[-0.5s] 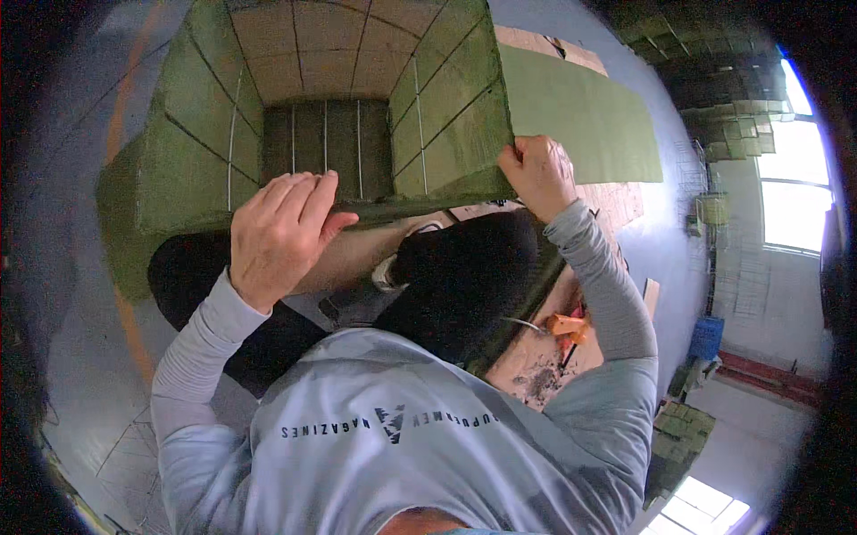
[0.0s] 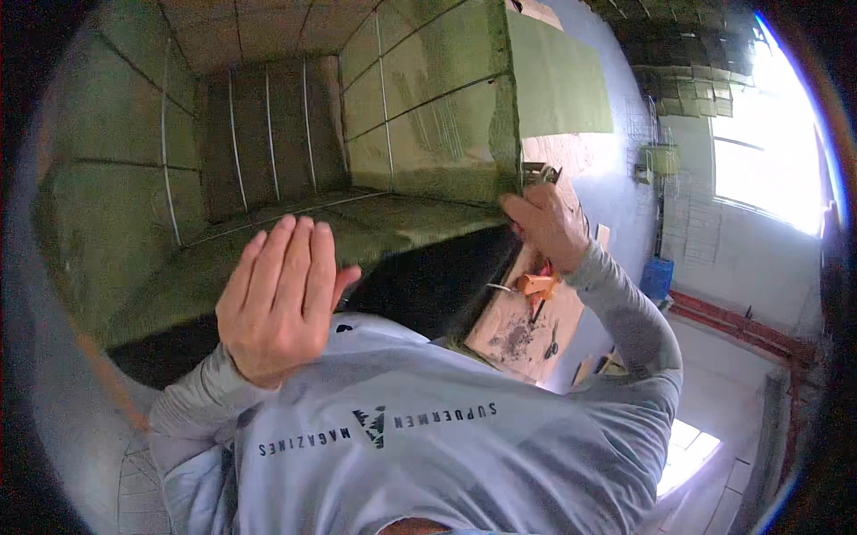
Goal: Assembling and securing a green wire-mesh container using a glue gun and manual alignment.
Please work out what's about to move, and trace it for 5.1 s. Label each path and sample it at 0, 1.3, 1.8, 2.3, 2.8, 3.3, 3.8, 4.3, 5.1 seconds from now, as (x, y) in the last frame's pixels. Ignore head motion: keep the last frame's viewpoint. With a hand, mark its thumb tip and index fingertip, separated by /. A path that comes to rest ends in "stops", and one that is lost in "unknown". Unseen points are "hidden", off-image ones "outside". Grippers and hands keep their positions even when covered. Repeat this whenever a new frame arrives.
green wire-mesh container: (281, 140) (307, 232) (312, 242) (299, 226) (292, 212) (291, 239) (298, 237) (297, 216) (288, 124)
left hand: (354, 269)/(318, 232) (365, 341)/(326, 297) (370, 355)/(371, 319) (295, 375)/(261, 345) (292, 364)/(278, 337) (311, 407)/(276, 350) (302, 390)/(292, 354) (275, 349)/(278, 326) (255, 230)/(271, 188)
right hand: (497, 200)/(513, 232) (459, 332)/(468, 302) (420, 341)/(407, 309) (410, 325)/(413, 296) (399, 329)/(400, 299) (398, 345)/(395, 309) (400, 341)/(401, 307) (400, 298)/(401, 276) (361, 223)/(369, 189)

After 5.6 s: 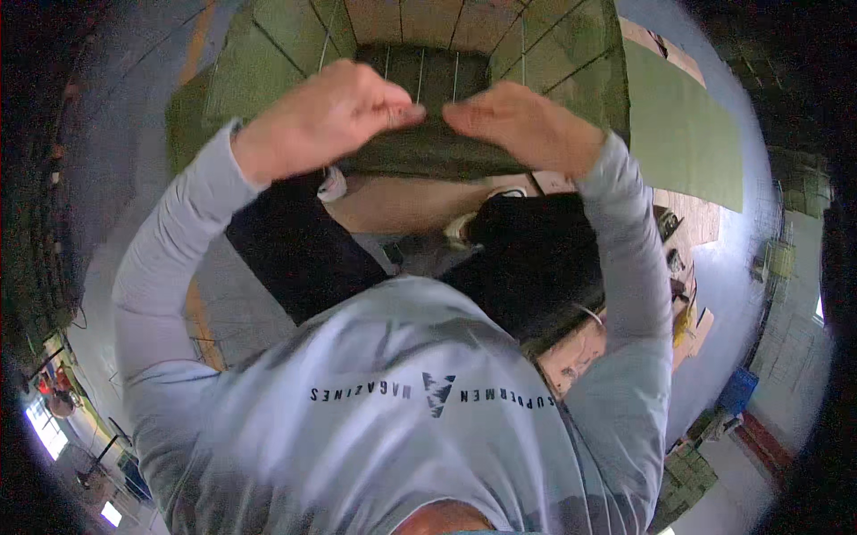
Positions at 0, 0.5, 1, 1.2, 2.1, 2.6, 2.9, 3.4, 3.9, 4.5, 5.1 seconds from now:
green wire-mesh container: (422, 64) (423, 79) (420, 57) (419, 62) (418, 29) (451, 19) (446, 19) (441, 7) (425, 28) (427, 24) (463, 9)
left hand: (402, 115)/(390, 112) (406, 119)/(399, 106) (399, 82)/(409, 57) (407, 149)/(412, 85) (473, 161)/(426, 127) (418, 103)/(408, 59) (403, 133)/(352, 123) (414, 149)/(391, 101) (428, 92)/(416, 85) (261, 4)/(249, 28) outside
right hand: (445, 133)/(455, 135) (453, 130)/(450, 106) (459, 92)/(455, 70) (468, 145)/(475, 100) (462, 150)/(474, 130) (482, 152)/(511, 99) (497, 138)/(535, 163) (603, 36)/(623, 12) (596, 27)/(609, 41) (591, 16)/(600, 18) (618, 46)/(624, 46)

